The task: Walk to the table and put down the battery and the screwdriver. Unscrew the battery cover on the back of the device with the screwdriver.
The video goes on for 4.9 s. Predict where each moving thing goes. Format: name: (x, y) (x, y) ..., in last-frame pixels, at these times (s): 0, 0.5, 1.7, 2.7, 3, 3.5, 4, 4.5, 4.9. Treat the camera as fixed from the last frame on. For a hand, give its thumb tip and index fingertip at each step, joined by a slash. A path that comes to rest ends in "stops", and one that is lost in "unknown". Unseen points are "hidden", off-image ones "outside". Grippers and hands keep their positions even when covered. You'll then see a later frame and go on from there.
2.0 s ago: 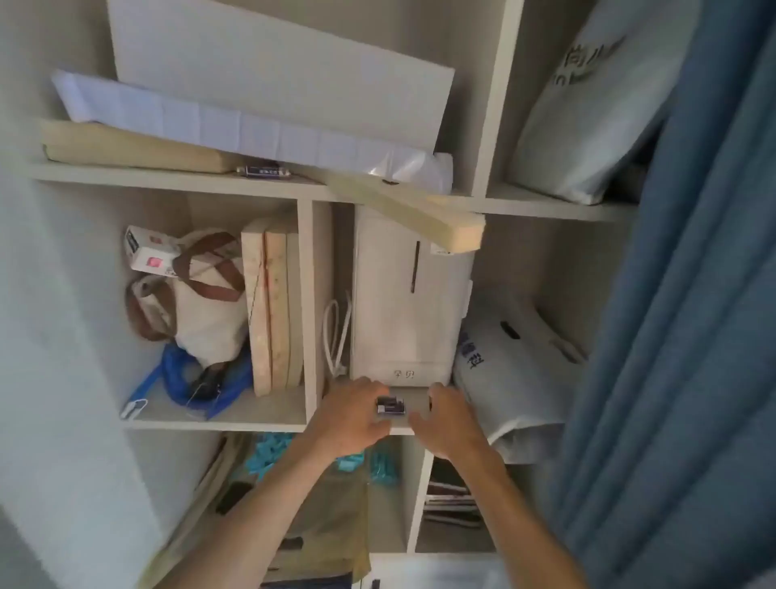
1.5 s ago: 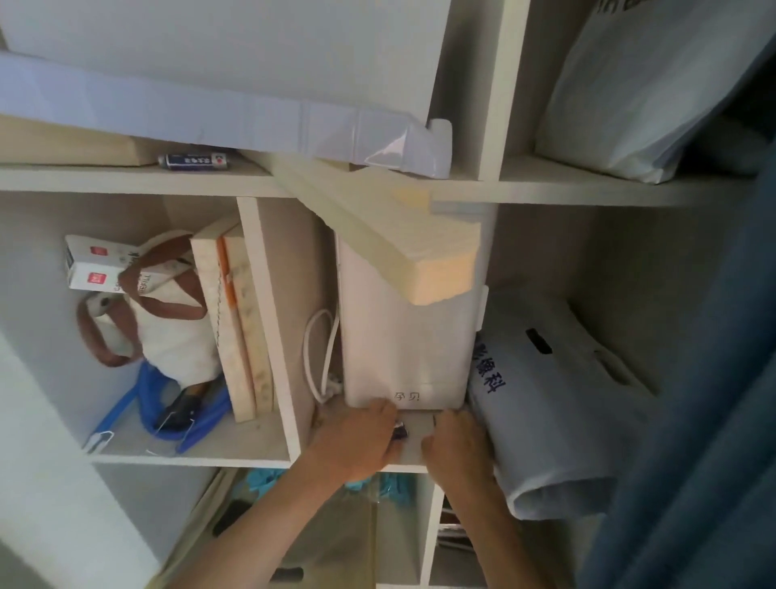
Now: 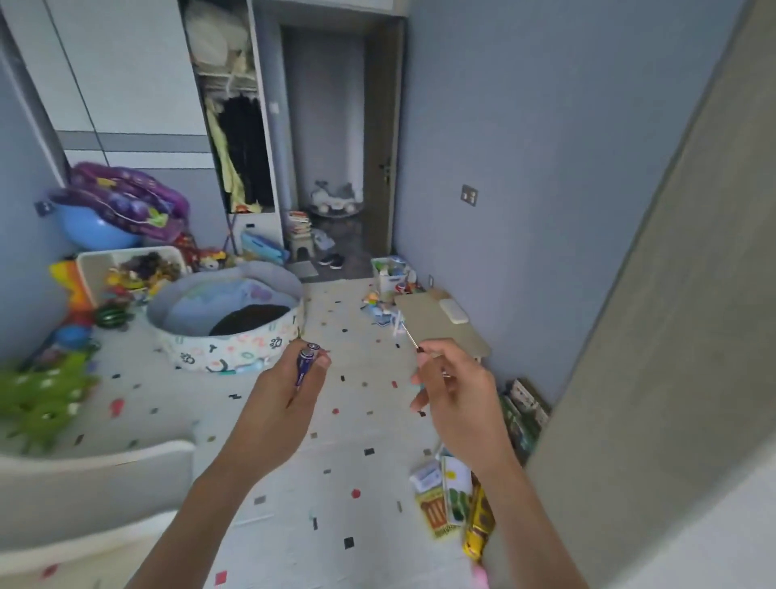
dark blue AA battery: (303, 368) (282, 238) (369, 166) (452, 207) (446, 253) (424, 304) stops
dark blue AA battery: (309, 355) (285, 232) (371, 165) (454, 207) (448, 253) (426, 304) stops
small black-handled screwdriver: (417, 346) (342, 230) (392, 169) (461, 215) (456, 260) (446, 306) (446, 306) (447, 313) (440, 319)
left hand: (325, 354)/(321, 376) (293, 232)/(293, 242) (373, 164)/(372, 168) (453, 208)/(452, 210) (446, 255)/(446, 255) (425, 305)/(424, 305) (423, 305)/(425, 306) (421, 305)/(426, 305) (427, 310)/(446, 303)
right hand: (430, 357)/(415, 354) (348, 237)/(342, 236) (393, 172)/(392, 172) (459, 216)/(460, 216) (454, 261)/(455, 261) (445, 309)/(445, 307) (445, 307)/(446, 307) (448, 313)/(448, 313) (439, 318)/(441, 318)

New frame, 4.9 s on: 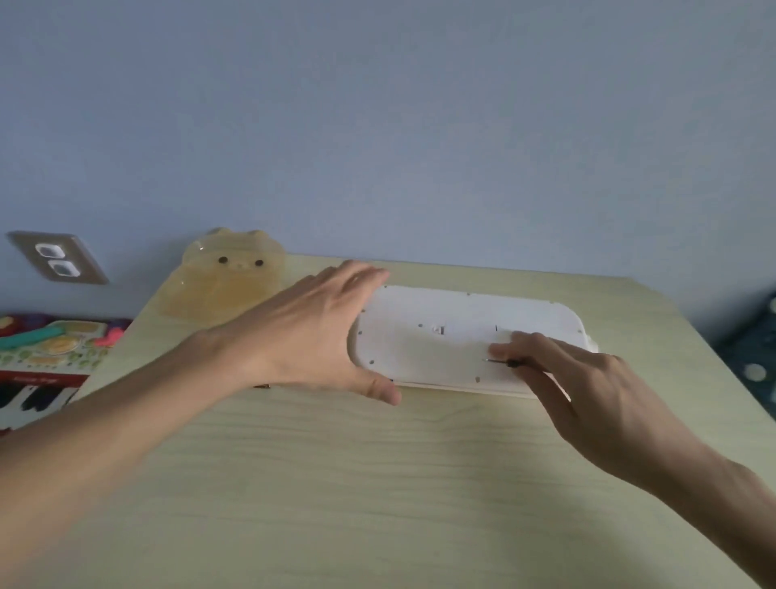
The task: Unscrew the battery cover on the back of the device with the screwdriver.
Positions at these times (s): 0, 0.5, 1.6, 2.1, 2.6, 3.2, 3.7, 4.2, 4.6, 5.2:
small black-handled screwdriver: (514, 362) (519, 382) (477, 438) (454, 432) (440, 443) (444, 449) (459, 434) (506, 412) (624, 355) (624, 374)
white oblong plastic device: (470, 341) (476, 386) (472, 398) (472, 397) (471, 395) (473, 396) (471, 395) (452, 385) stops
left hand: (406, 403)/(391, 269) (411, 467)/(404, 310) (402, 499)/(395, 330) (405, 496)/(394, 327) (404, 492)/(392, 325) (405, 493)/(394, 326) (404, 494)/(392, 328) (401, 483)/(388, 322) (388, 480)/(387, 328) (400, 444)/(392, 318)
right hand: (522, 364)/(503, 355) (529, 374)/(518, 376) (514, 401)/(503, 397) (470, 373)/(478, 383) (486, 378)/(531, 413) (510, 378)/(514, 400) (514, 383)/(515, 392) (514, 380)/(517, 386) (639, 345)/(637, 353) (640, 375)/(638, 371)

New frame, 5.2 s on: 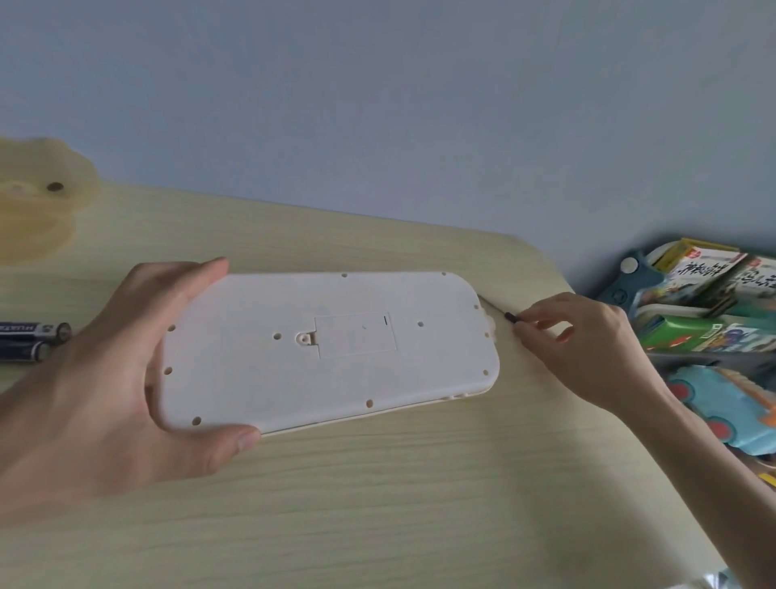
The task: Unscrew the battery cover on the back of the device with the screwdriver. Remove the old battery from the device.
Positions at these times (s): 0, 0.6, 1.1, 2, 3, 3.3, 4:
small black-handled screwdriver: (510, 317) (494, 307) stops
white oblong plastic device: (333, 345) (339, 344) (348, 367) (346, 364) (352, 379) stops
small white battery cover: (355, 334) (355, 334) (355, 334) (358, 359) (384, 288) stops
red AA battery: hidden hidden hidden hidden (364, 361) (364, 361) (343, 356)
left hand: (260, 420)/(249, 260) (242, 460)/(240, 266) (226, 480)/(249, 269) (221, 481)/(247, 267) (209, 495)/(259, 288) (213, 496)/(259, 286) (217, 499)/(259, 284)
right hand: (523, 325)/(521, 322) (501, 310)/(502, 289) (320, 400)/(309, 360) (356, 381)/(332, 346) (392, 292)/(384, 279) (434, 256)/(422, 241) (362, 393)/(340, 370)

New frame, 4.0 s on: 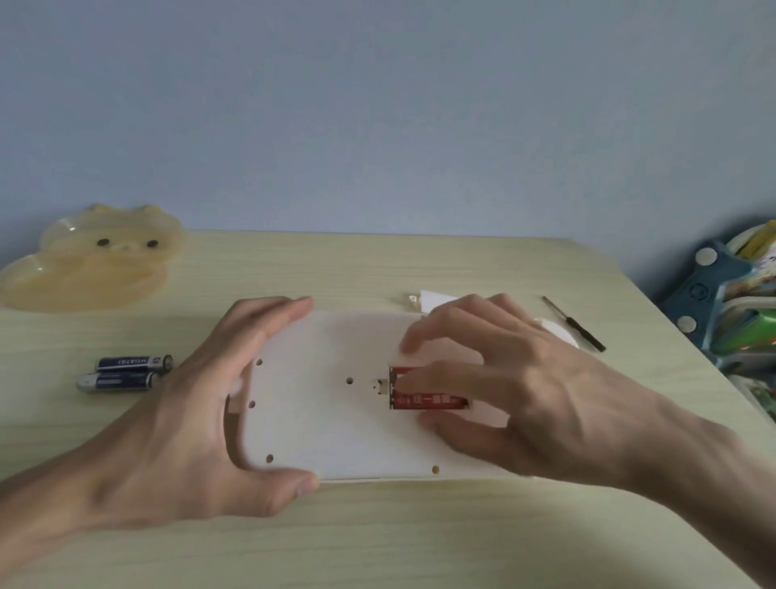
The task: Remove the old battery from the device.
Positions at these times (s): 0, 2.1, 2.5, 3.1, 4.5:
white oblong plastic device: (420, 395) hidden hidden (394, 386) (389, 394)
red AA battery: (404, 373) (130, 227) (108, 284) (119, 281) (119, 281)
red AA battery: (429, 401) (429, 401) (429, 401) (429, 401) (404, 399)
right hand: (425, 408)/(402, 386) (146, 234)/(142, 228) (118, 282)/(109, 282) (301, 275)/(285, 260) (366, 442)/(367, 403)

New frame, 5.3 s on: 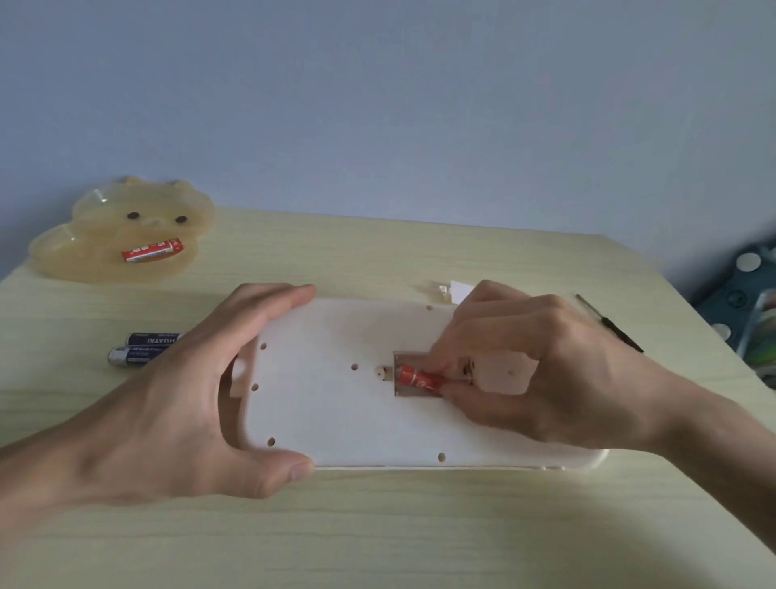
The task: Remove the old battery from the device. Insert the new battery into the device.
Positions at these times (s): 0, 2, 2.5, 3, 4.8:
white oblong plastic device: (424, 383) hidden hidden (428, 379) (436, 422)
red AA battery: (421, 379) (128, 235) (146, 250) stops
right hand: (443, 381)/(430, 372) (135, 246)/(135, 240) (161, 241)/(153, 230) (344, 256)/(336, 237) (177, 290)/(176, 280)

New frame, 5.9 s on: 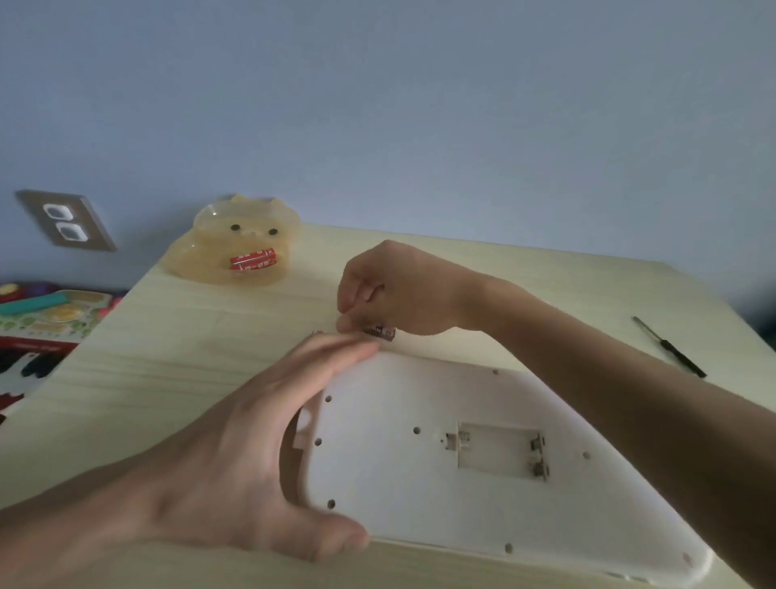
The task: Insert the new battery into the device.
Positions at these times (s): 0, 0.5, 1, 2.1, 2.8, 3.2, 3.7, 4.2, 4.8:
dark blue AA battery: (378, 330) (522, 350) (582, 370) (486, 391) (454, 366) stops
dark blue AA battery: (267, 330) (267, 330) (267, 330) (267, 330) (267, 330) (398, 235) (458, 324) (447, 385) (459, 392)
white oblong plastic device: (497, 459) (492, 447) (487, 435) (480, 408) (460, 395) (455, 387) stops
right hand: (343, 319)/(346, 311) (535, 351)/(530, 342) (624, 402)/(613, 373) (497, 406)/(499, 410) (411, 244)/(404, 226) (413, 237)/(400, 233) (470, 339)/(440, 304) (461, 375)/(434, 367) (536, 298)/(524, 284)

